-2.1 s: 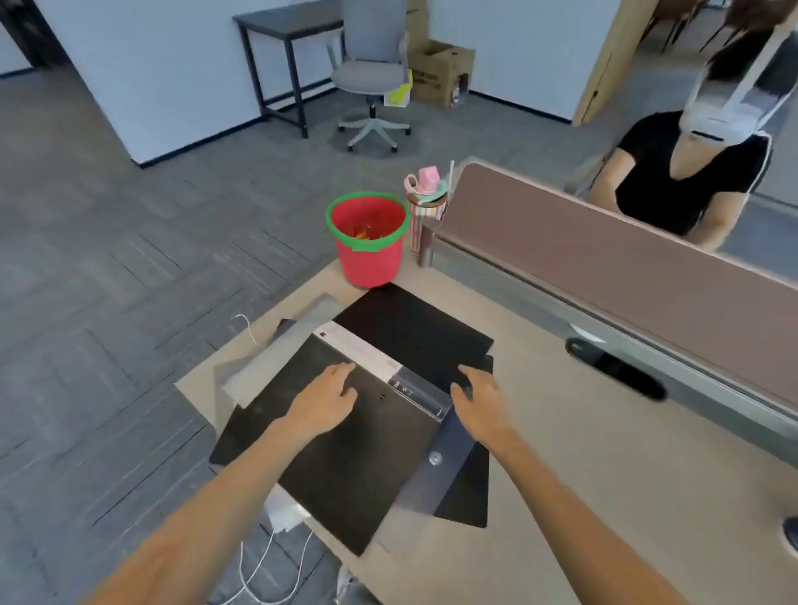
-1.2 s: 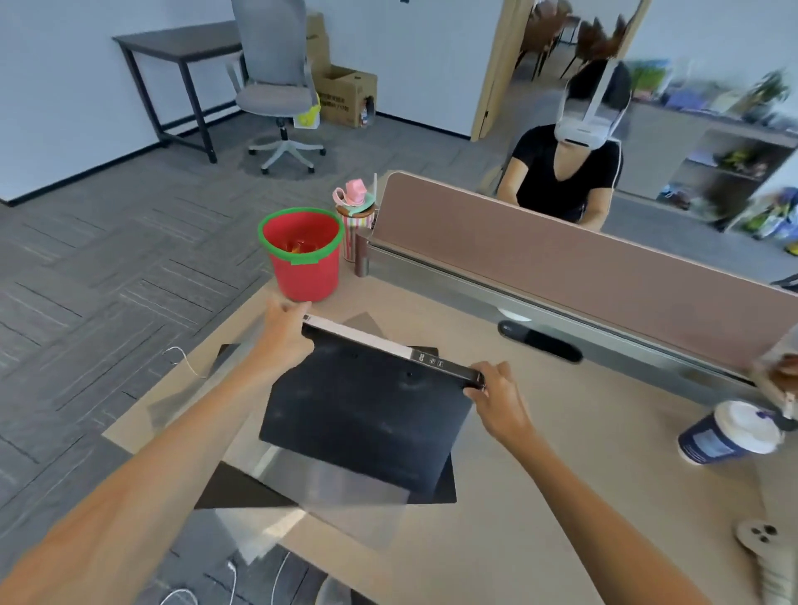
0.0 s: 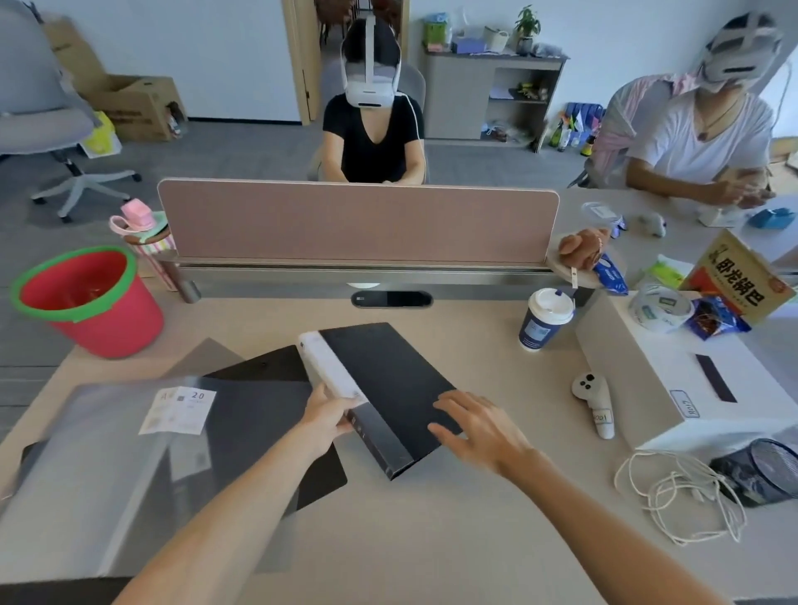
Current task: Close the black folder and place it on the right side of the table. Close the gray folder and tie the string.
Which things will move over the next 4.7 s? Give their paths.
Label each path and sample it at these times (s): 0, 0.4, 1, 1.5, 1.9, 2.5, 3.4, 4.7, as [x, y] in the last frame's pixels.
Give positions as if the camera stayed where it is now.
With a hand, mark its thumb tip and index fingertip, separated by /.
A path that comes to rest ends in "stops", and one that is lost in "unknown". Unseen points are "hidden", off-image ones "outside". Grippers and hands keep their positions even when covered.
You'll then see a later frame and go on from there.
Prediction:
black folder with white spine label: [384, 389] [417, 369] [442, 401] stops
translucent gray folder with string: [156, 474] [156, 474] [156, 474] [156, 474] [156, 474] [152, 471] [148, 436] [269, 444]
left hand: [361, 401]/[342, 382] [364, 374]/[359, 346] [390, 416]/[396, 401] [268, 488]/[268, 465] [176, 488]/[170, 467] [174, 522]/[145, 446] [163, 512]/[153, 453] [245, 439]/[243, 411]
right hand: [432, 424]/[435, 404] [464, 378]/[480, 358] [462, 424]/[463, 409] [331, 434]/[323, 423] [274, 445]/[289, 425] [280, 414]/[296, 405] [281, 397]/[281, 388] [370, 421]/[363, 437]

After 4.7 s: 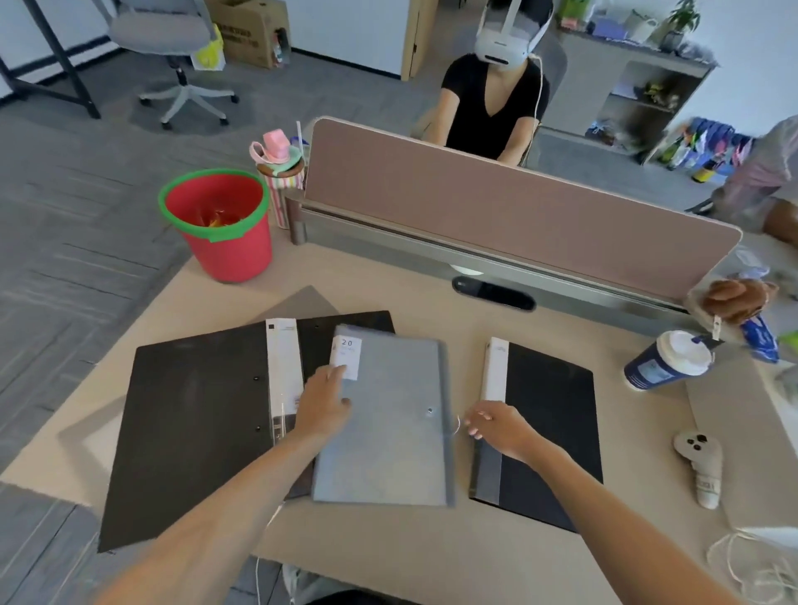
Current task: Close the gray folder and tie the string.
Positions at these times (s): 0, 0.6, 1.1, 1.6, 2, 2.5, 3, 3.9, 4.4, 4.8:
translucent gray folder with string: [384, 418] [391, 415] [392, 416] [389, 418] [389, 416] [387, 416] [387, 417] [387, 417] [388, 416] [434, 400]
left hand: [346, 399]/[346, 371] [394, 449]/[391, 390] [380, 430]/[385, 385] [407, 442]/[416, 397] [406, 439]/[417, 397] [406, 438]/[393, 381] [406, 441]/[393, 382] [392, 422]/[389, 388] [358, 381]/[348, 371] [401, 356]/[395, 343]
right hand: [478, 422]/[468, 435] [446, 429]/[440, 433] [422, 409]/[419, 418] [460, 393]/[456, 404] [466, 426]/[464, 431] [418, 413]/[418, 412] [450, 407]/[451, 411] [452, 419]/[445, 423] [445, 406]/[454, 396] [491, 396]/[496, 396]

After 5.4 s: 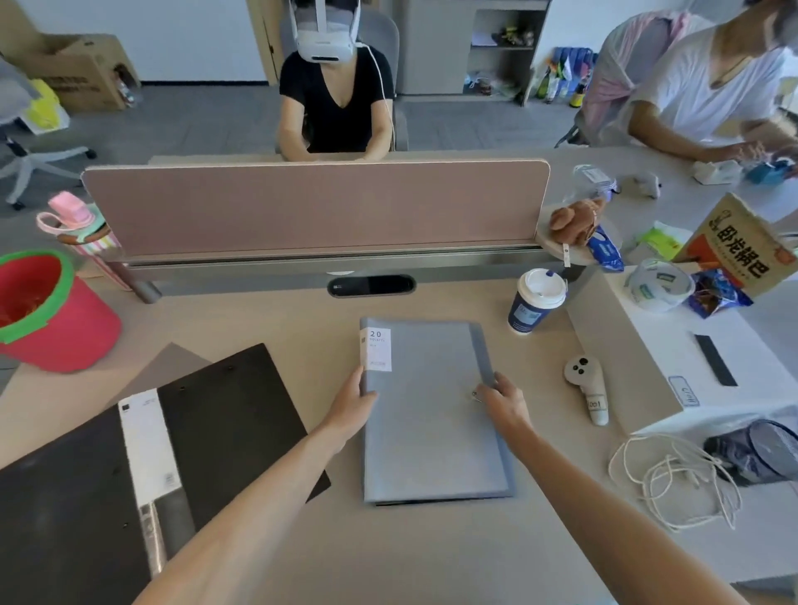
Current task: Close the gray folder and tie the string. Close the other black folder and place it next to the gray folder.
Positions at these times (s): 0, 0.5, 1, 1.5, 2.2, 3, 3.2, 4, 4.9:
black folder with white spine label: [152, 480] [152, 480] [152, 480] [154, 492] [148, 495] [148, 434] [195, 377] [267, 445] [291, 427]
left hand: [376, 395]/[383, 367] [393, 424]/[376, 414] [211, 513]/[217, 492] [157, 509]/[118, 476] outside/[161, 493] [129, 497]/[91, 468] [101, 449]/[86, 438] [213, 460]/[221, 439] [407, 422]/[391, 405]
right hand: [478, 395]/[480, 393] [459, 400]/[450, 388] [287, 451]/[279, 439] [262, 429]/[291, 408] [284, 429]/[275, 438] [287, 382]/[283, 375] [302, 376]/[299, 372] [337, 419]/[335, 410] [487, 421]/[487, 413]

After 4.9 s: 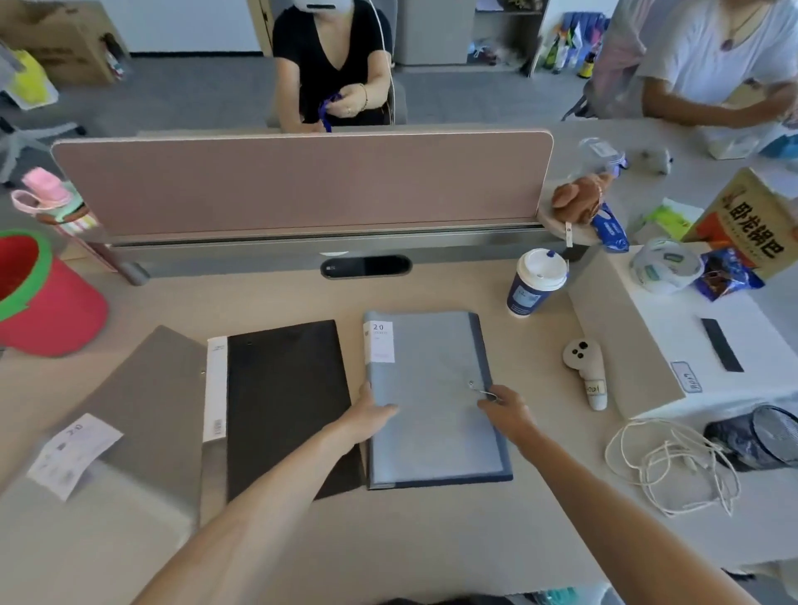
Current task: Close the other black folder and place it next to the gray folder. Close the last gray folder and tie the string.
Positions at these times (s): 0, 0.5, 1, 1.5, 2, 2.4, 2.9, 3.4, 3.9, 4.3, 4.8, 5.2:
black folder with white spine label: [443, 482] [427, 494] [274, 510] [301, 502] hidden hidden hidden [354, 385] stops
translucent gray folder with string: [433, 397] [405, 394] [276, 412] [312, 408] [430, 399] [436, 381] stops
black folder with white spine label: [281, 409] [281, 409] [281, 409] [307, 505] [349, 432] [375, 388] stops
translucent gray folder with string: [100, 480] [100, 480] [100, 480] [100, 480] [100, 480] [100, 480] [100, 480] [103, 473] [121, 475] [160, 367] [195, 385] [183, 441]
left hand: [399, 407]/[384, 389] [374, 396]/[365, 387] [216, 424]/[213, 410] [248, 424]/[253, 410] [384, 409]/[383, 397] [286, 453]/[288, 435] [177, 533]/[171, 488] [114, 525]/[138, 479] [136, 520]/[129, 485] [95, 438]/[97, 427] [119, 444]/[112, 430] [111, 487]/[98, 454]
right hand: [482, 406]/[482, 398] [451, 389]/[457, 395] [322, 401]/[338, 396] [355, 410]/[363, 394] [453, 386]/[451, 370] [355, 391]/[341, 383] [265, 430]/[254, 431] [235, 398]/[253, 396] [227, 403]/[222, 384] [264, 387]/[247, 379] [280, 388]/[288, 383] [272, 417]/[268, 411]

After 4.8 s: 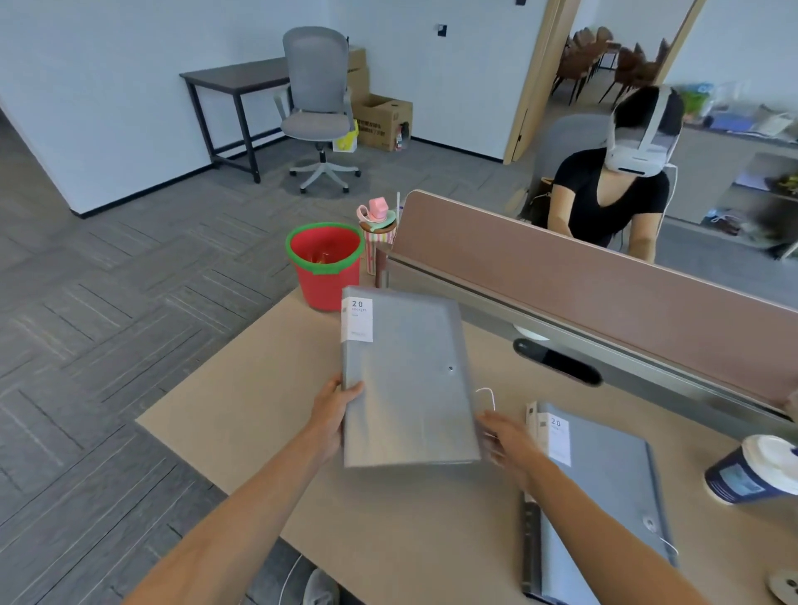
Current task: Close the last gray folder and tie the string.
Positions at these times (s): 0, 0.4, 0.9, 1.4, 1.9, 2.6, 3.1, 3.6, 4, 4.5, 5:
translucent gray folder with string: [408, 378] [365, 413] [361, 414] [357, 440] [356, 439] [356, 436] [358, 439] stops
left hand: [367, 389]/[362, 376] [321, 414]/[320, 387] [347, 417]/[363, 402] [351, 452]/[359, 441] [374, 463]/[376, 420] [363, 457]/[380, 416] [365, 459]/[368, 419] [348, 465]/[361, 429] [351, 451]/[369, 422] stops
right hand: [475, 418]/[475, 418] [444, 437]/[443, 430] [431, 454]/[432, 441] [457, 455]/[452, 455] [464, 469]/[456, 464] [489, 462]/[476, 459] [413, 463]/[411, 461] [387, 436]/[374, 431] [424, 428]/[409, 425] [423, 490]/[410, 475] [395, 430]/[392, 432]

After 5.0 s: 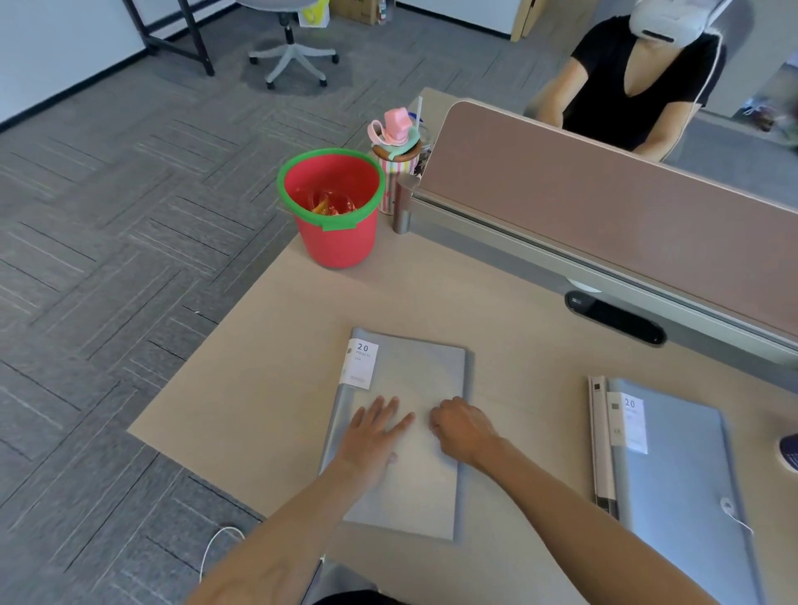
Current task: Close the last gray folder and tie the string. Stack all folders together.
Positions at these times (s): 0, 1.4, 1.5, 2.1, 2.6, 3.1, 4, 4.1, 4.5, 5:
black folder with white spine label: [606, 449] [606, 449] [606, 449] [606, 449] hidden hidden hidden hidden [721, 316] [719, 346]
translucent gray folder with string: [682, 493] [682, 493] [682, 493] [682, 493] [682, 493] [682, 493] [693, 496] [704, 493] [666, 318] [675, 348]
black folder with white spine label: [597, 449] [597, 449] [597, 449] [597, 449] hidden hidden hidden hidden [728, 301] [725, 333]
translucent gray folder with string: [399, 432] [400, 431] [402, 431] [413, 442] [583, 449] [694, 523] [701, 514] [703, 499] [700, 419] [675, 414]
left hand: [392, 447]/[408, 406] [390, 444]/[409, 407] [388, 442]/[405, 409] [380, 418]/[374, 404] [549, 400]/[551, 397] [662, 512]/[616, 473] [707, 515]/[665, 483] [706, 500]/[667, 460] [630, 427]/[609, 363] [605, 397]/[610, 342]
right hand: [445, 423]/[439, 421] [448, 454]/[454, 450] [452, 447]/[453, 446] [472, 428]/[476, 416] [668, 479]/[668, 462] [741, 512]/[727, 522] [748, 529]/[746, 512] [749, 513]/[740, 500] [753, 451]/[794, 440] [727, 432]/[782, 440]

